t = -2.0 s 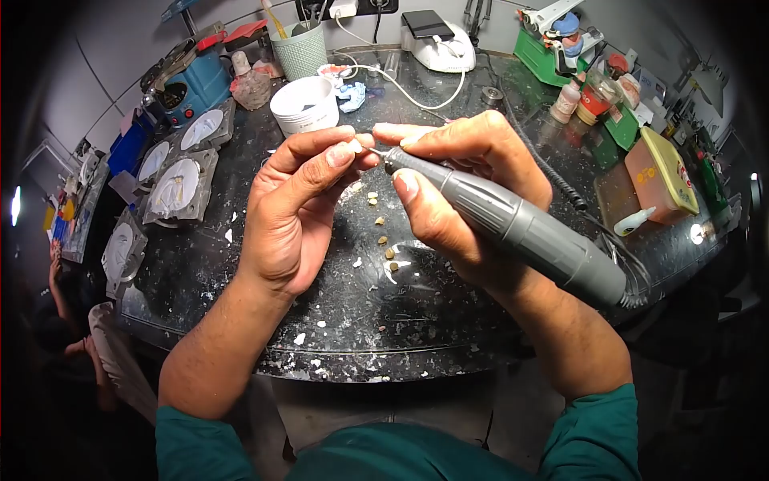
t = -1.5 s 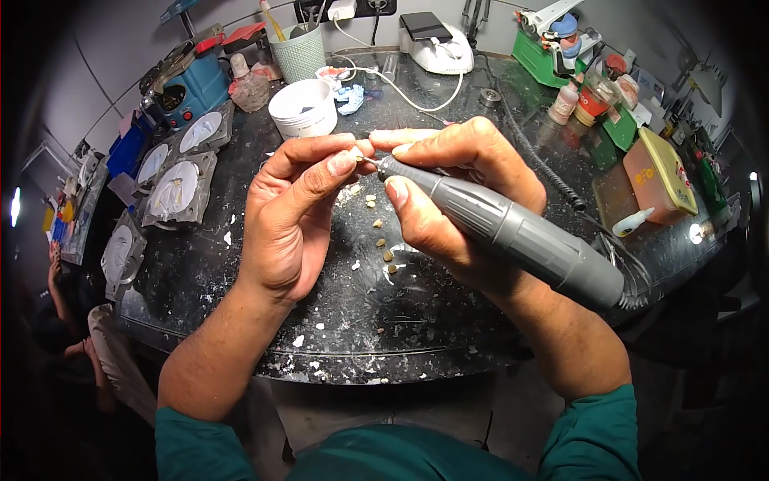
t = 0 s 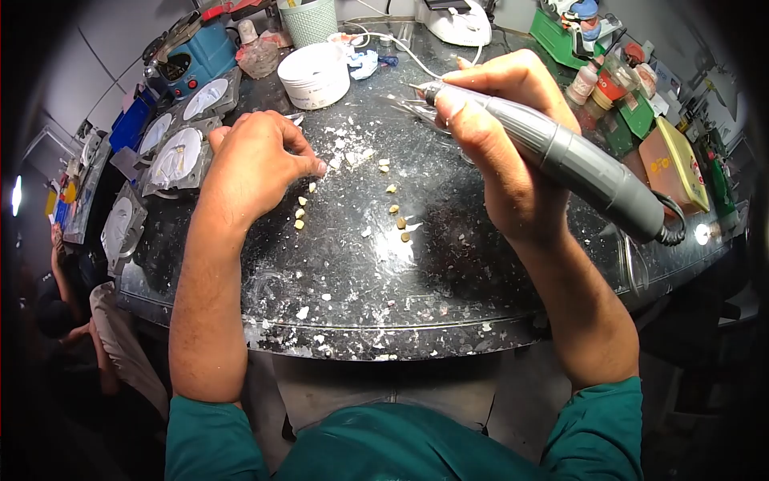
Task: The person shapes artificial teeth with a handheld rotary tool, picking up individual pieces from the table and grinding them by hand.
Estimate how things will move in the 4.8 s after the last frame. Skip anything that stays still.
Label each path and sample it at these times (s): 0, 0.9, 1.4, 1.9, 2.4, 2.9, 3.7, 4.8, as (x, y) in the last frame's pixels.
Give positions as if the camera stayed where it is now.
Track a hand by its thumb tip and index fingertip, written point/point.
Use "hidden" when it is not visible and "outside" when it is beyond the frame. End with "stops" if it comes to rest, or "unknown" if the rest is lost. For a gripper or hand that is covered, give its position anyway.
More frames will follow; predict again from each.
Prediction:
gray handheld rotary tool: (547, 150) (544, 158) (536, 181) (533, 183) (531, 186) (540, 183) (541, 188) (541, 195)
small ivory artificial tooth: (323, 173) (365, 113) (379, 102) (380, 106) (371, 103) (375, 101) (379, 113) (380, 117)
left hand: (314, 170)/(303, 159) (355, 122)/(352, 105) (356, 111)/(371, 92) (355, 113)/(378, 87) (349, 109)/(372, 90) (340, 105)/(369, 88) (349, 116)/(375, 97) (347, 125)/(370, 103)
right hand: (450, 106)/(456, 88) (445, 120)/(448, 89) (433, 135)/(451, 91) (423, 136)/(442, 100) (419, 143)/(442, 101) (432, 132)/(457, 93) (435, 141)/(453, 114) (432, 142)/(443, 120)

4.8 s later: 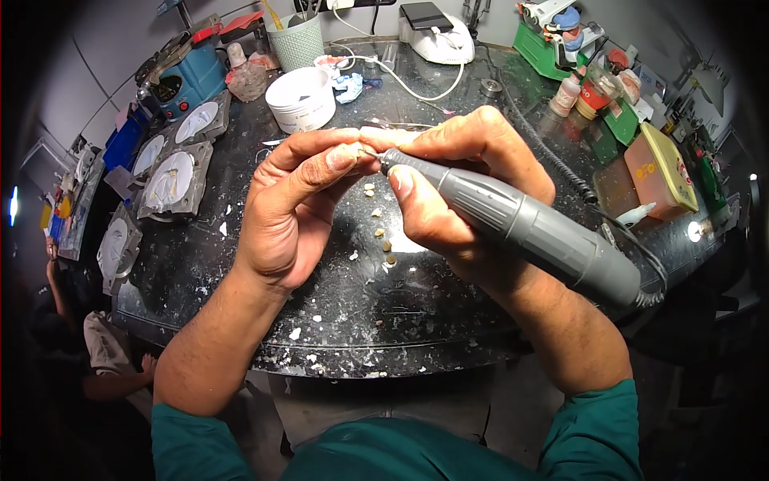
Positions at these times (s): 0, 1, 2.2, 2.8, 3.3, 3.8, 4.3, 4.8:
right hand: (409, 173)/(419, 152) (403, 173)/(417, 151) (407, 177)/(419, 150) (411, 178)/(422, 150) (410, 175)/(421, 150) (408, 176)/(423, 150) (412, 174)/(427, 146) (411, 168)/(429, 139)

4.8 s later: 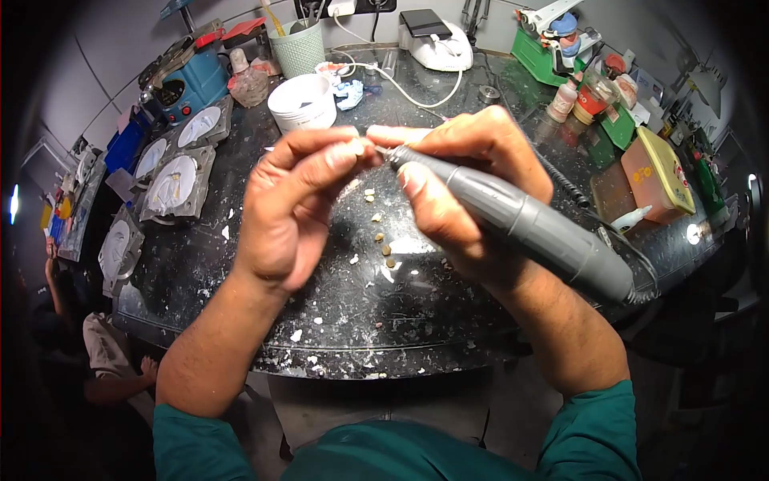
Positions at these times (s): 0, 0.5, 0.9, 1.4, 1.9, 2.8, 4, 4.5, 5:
gray handheld rotary tool: (514, 216) (516, 192) (515, 192) (510, 192) (508, 230) (512, 235) (511, 230) (512, 226) (514, 224)
small ivory artificial tooth: (358, 147) (307, 207) stops
small ivory artificial tooth: hidden (301, 216) (301, 216) (301, 218) (349, 143) (355, 154) (359, 161) stops
left hand: (332, 155)/(347, 134) (300, 203)/(298, 194) (300, 189)/(296, 181) (293, 215)/(290, 205) (317, 150)/(340, 133) (329, 167)/(347, 151) stops
right hand: (411, 174)/(428, 147) (416, 151)/(435, 127) (417, 156)/(429, 131) (407, 155)/(425, 135) (408, 175)/(431, 142) (402, 191)/(424, 158) (400, 185)/(417, 162) stops

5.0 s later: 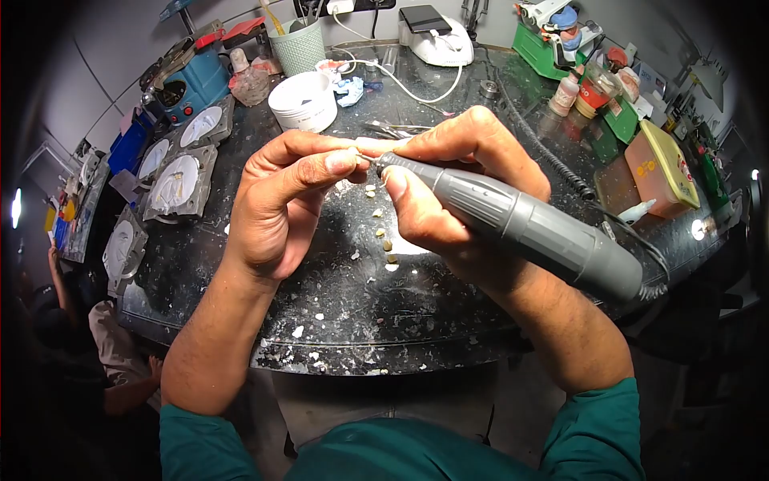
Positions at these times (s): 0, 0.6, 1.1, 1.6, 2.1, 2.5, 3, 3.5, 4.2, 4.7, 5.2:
gray handheld rotary tool: (512, 216) (520, 218) (515, 222) (514, 221) (516, 220) (525, 202) (537, 178) (523, 179) (524, 175) (519, 186) (514, 210)
small ivory artificial tooth: (356, 155) (355, 156) (357, 154) (357, 155) (358, 155) (349, 145) (284, 208) (299, 210) (299, 210) (299, 210) hidden
small ivory artificial tooth: (294, 226) (294, 226) (294, 226) (294, 226) (294, 226) (294, 226) (294, 226) (294, 226) (295, 227) (334, 171) (362, 146)
left hand: (328, 160)/(343, 146) (322, 159)/(341, 151) (325, 158)/(343, 146) (327, 160)/(342, 145) (324, 158)/(341, 143) (317, 151)/(342, 137) (279, 210)/(276, 200) (292, 192)/(289, 192) (288, 230)/(284, 218) (311, 171)/(309, 158) (330, 153)/(360, 127)
right hand: (397, 177)/(412, 155) (401, 182)/(429, 162) (401, 181)/(417, 153) (398, 177)/(417, 151) (399, 179)/(420, 151) (419, 165)/(428, 135) (451, 133)/(448, 114) (433, 142)/(429, 122) (430, 141)/(426, 118) (424, 154)/(421, 127) (402, 172)/(424, 138)

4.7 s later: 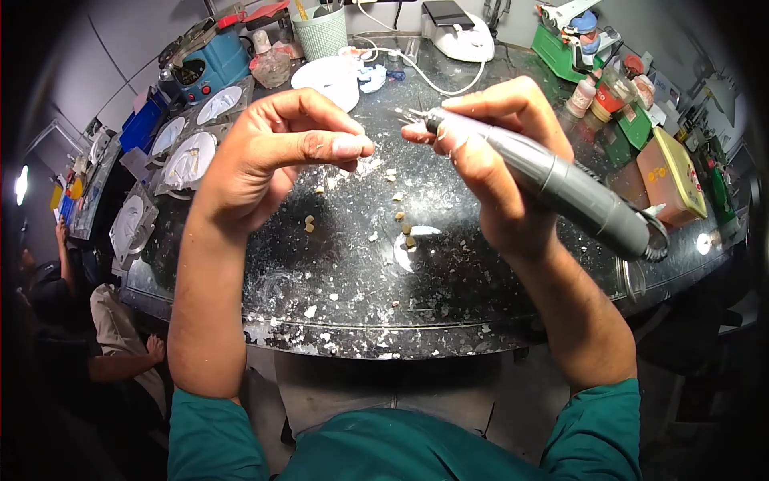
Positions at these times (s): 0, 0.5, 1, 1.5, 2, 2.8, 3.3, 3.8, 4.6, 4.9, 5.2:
gray handheld rotary tool: (546, 172) (543, 192) (539, 195) (543, 205) (542, 202) (547, 198) (546, 197) (545, 196) (545, 196) (544, 198) (542, 204)
small ivory artificial tooth: (365, 147) (394, 125) (393, 124) (388, 119) (390, 129) (392, 135) stops
left hand: (344, 144)/(341, 132) (363, 128)/(392, 107) (365, 129)/(392, 111) (358, 126)/(382, 111) (362, 132)/(384, 114) (359, 139)/(384, 121) stops
right hand: (458, 135)/(455, 109) (438, 149)/(460, 118) (433, 153)/(456, 118) (445, 150)/(466, 116) (442, 153)/(460, 129) (434, 157)/(458, 138) (433, 158)/(458, 138) (436, 156)/(454, 138) (428, 155)/(457, 138) (437, 153)/(452, 135) (434, 158)/(453, 136)

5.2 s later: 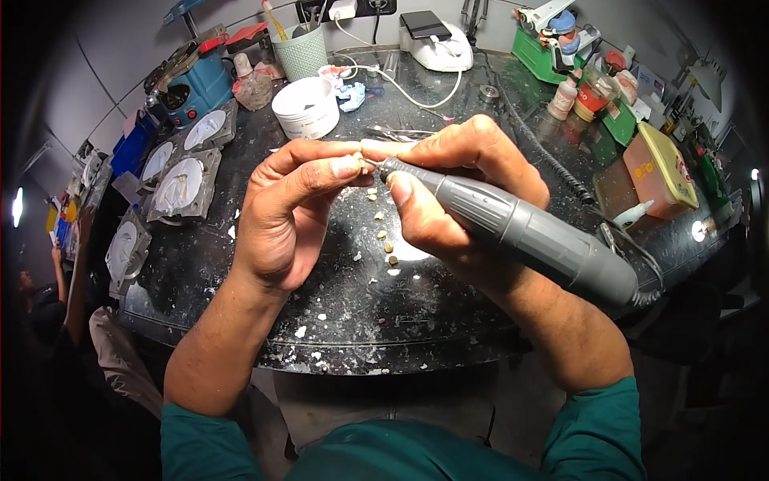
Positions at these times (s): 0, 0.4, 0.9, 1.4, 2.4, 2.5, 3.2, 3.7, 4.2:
gray handheld rotary tool: (512, 220) (512, 220) (512, 216) (512, 219) (535, 176) (530, 177) (519, 185) (515, 187) (506, 201)
small ivory artificial tooth: (361, 161) (361, 160) (359, 158) (359, 159) (294, 225) (297, 229) stops
small ivory artificial molar: hidden hidden hidden hidden (294, 241) (294, 241) (294, 241) (291, 243) (332, 161)
left hand: (329, 169)/(350, 152) (332, 169)/(351, 153) (331, 165)/(350, 147) (332, 166)/(350, 149) (287, 220)/(288, 210) (288, 226)/(288, 215) (293, 234)/(279, 230) (286, 241)/(278, 235) (305, 157)/(313, 143)
right hand: (402, 182)/(418, 159) (403, 181)/(421, 158) (403, 178)/(424, 157) (403, 182)/(419, 160) (442, 128)/(445, 112) (437, 133)/(441, 116) (417, 144)/(422, 118) (414, 150)/(420, 122) (416, 162)/(424, 131)

